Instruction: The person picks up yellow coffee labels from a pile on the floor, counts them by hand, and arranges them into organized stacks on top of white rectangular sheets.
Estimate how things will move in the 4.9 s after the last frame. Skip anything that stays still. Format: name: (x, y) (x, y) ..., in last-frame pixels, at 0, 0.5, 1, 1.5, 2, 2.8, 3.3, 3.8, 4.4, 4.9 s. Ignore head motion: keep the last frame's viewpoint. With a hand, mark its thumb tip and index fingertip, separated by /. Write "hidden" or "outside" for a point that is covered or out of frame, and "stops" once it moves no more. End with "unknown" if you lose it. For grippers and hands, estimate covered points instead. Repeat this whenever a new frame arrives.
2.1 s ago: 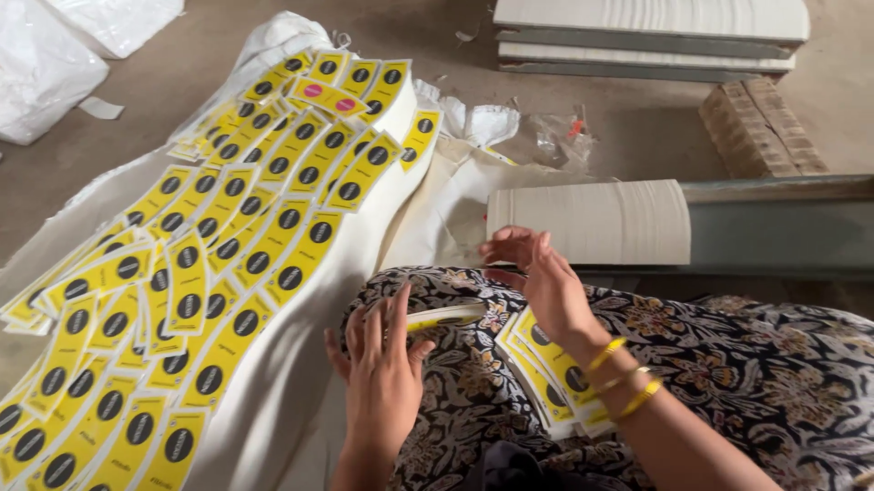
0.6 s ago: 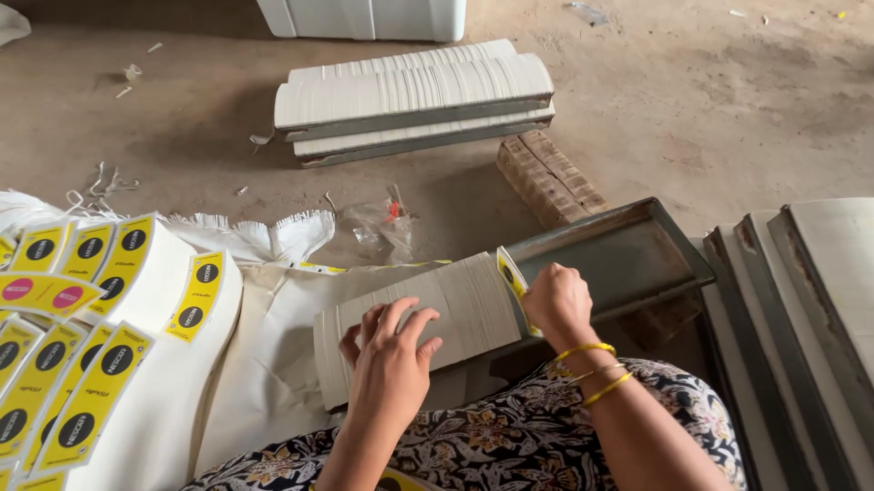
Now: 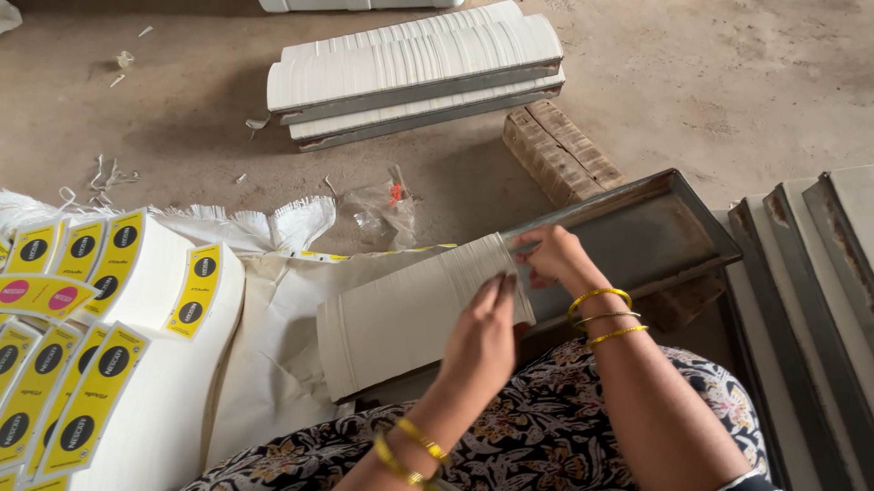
left hand: (508, 313)/(506, 276) (390, 365)/(372, 330) outside outside outside outside outside outside outside outside
right hand: (520, 259)/(513, 246) (512, 269)/(504, 257) (454, 354)/(448, 342) outside outside outside/(434, 470) outside outside outside outside

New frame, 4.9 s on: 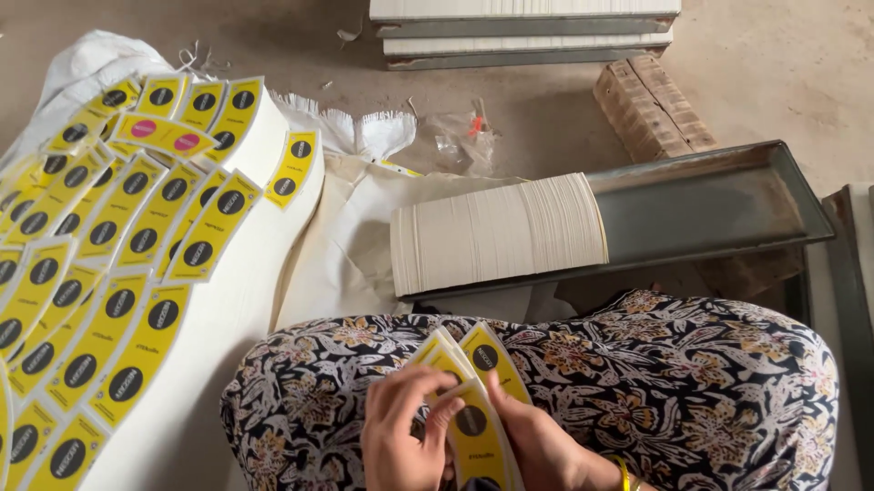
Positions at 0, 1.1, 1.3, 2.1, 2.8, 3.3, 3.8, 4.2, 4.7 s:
loose bunch of yellow labels: (471, 406) (463, 415) (461, 415) (470, 385) (488, 409) (510, 422) (282, 451) (270, 468) (280, 456)
left hand: (456, 396)/(443, 381) (455, 436)/(438, 362) (443, 427)/(422, 363) (431, 341)/(433, 319) (450, 372)/(453, 353) (474, 378)/(470, 352) (264, 461)/(240, 425) outside/(189, 460) outside/(213, 441)
right hand: (485, 375)/(444, 396) (488, 460)/(465, 443) (481, 459)/(457, 440) (555, 343)/(541, 331) (538, 354)/(524, 357) (506, 428)/(511, 398) (363, 445)/(319, 410) (337, 434)/(292, 403) (343, 426)/(323, 413)

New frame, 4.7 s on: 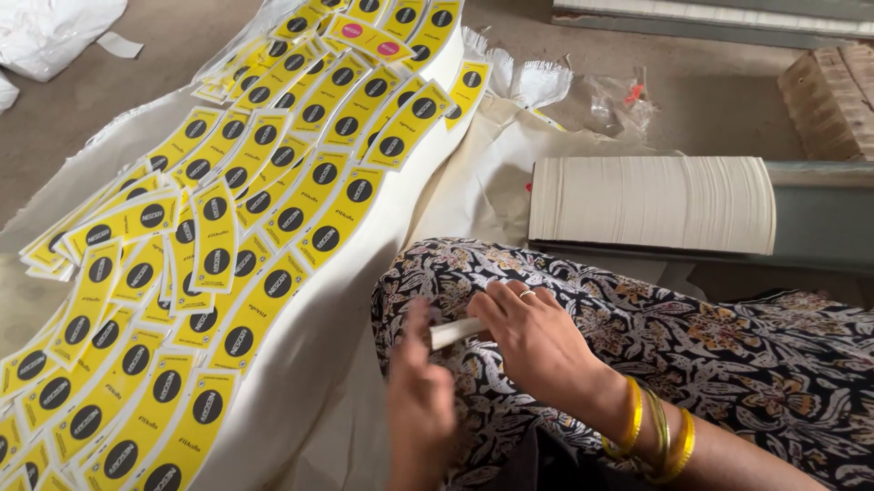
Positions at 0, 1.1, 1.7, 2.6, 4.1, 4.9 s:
loose bunch of yellow labels: (457, 331) (470, 332) (425, 337) (851, 146) (795, 174) hidden
left hand: (423, 360)/(405, 304) (414, 292)/(410, 273) (386, 347)/(375, 312) (681, 166)/(692, 135) (800, 229)/(816, 171) (812, 232)/(831, 192)
right hand: (497, 328)/(480, 313) (500, 306)/(459, 273) (475, 325)/(475, 317) (863, 150)/(859, 145) (796, 181)/(788, 146) (791, 178)/(790, 145)

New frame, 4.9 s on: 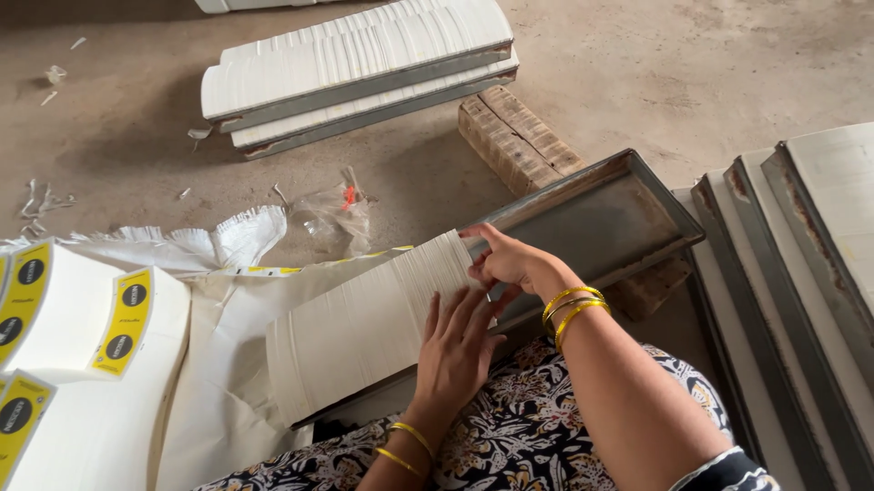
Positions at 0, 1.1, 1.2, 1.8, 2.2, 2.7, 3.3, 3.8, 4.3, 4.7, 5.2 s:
left hand: (499, 335)/(489, 294) (469, 278)/(437, 237) (464, 262)/(436, 223) (472, 269)/(449, 237) (431, 374)/(400, 333) (457, 372)/(415, 326) (498, 360)/(431, 317) (505, 360)/(447, 306) (497, 357)/(443, 304) (485, 357)/(436, 308) (376, 358)/(361, 333)
right hand: (469, 274)/(461, 234) (476, 279)/(461, 235) (478, 282)/(462, 235) (499, 304)/(469, 252) (495, 313)/(469, 258) (498, 311)/(470, 256) (494, 314)/(467, 252) (498, 314)/(467, 253) (496, 315)/(467, 254) (492, 317)/(466, 256) (489, 318)/(465, 257)

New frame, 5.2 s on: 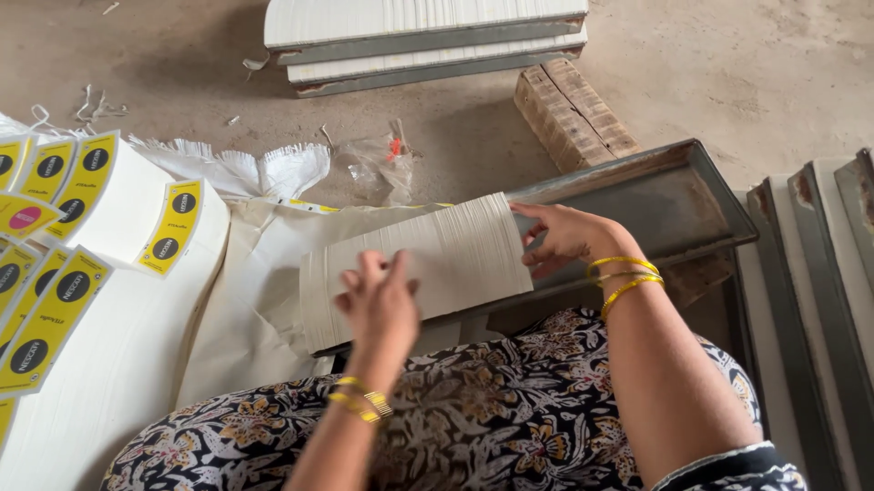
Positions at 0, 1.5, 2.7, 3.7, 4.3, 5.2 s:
thick bundle of yellow labels: (86, 181) (86, 181) (86, 181) (131, 148) outside outside
left hand: (415, 282)/(405, 256) (316, 310)/(307, 289) (135, 212)/(124, 208) (86, 285)/(24, 265) outside outside
right hand: (528, 265)/(512, 206) (531, 242)/(516, 213) (519, 225)/(520, 206) (125, 152)/(126, 138) outside/(100, 455) outside

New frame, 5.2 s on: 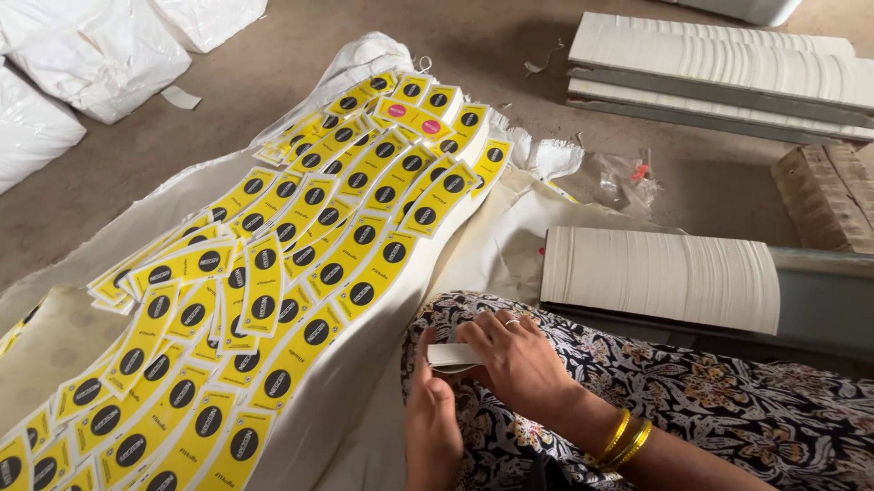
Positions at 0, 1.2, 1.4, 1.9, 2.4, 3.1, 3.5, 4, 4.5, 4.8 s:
thick bundle of yellow labels: (456, 356) (500, 350) (469, 343) (465, 344) (479, 345) (465, 342) (467, 342) (468, 343) (589, 286) outside
left hand: (412, 378)/(414, 334) (461, 297)/(456, 294) (416, 310)/(427, 298) (415, 334)/(409, 302) (438, 325)/(440, 306) (369, 366)/(394, 308) (417, 370)/(407, 316) (448, 357)/(435, 317) (543, 288)/(564, 261) (787, 260)/(801, 241)
right hand: (467, 368)/(467, 330) (501, 371)/(493, 313) (506, 357)/(490, 322) (512, 357)/(491, 319) (494, 358)/(492, 322) (495, 357)/(488, 316) (499, 356)/(485, 317) (497, 357)/(480, 321) (624, 305)/(612, 294) outside

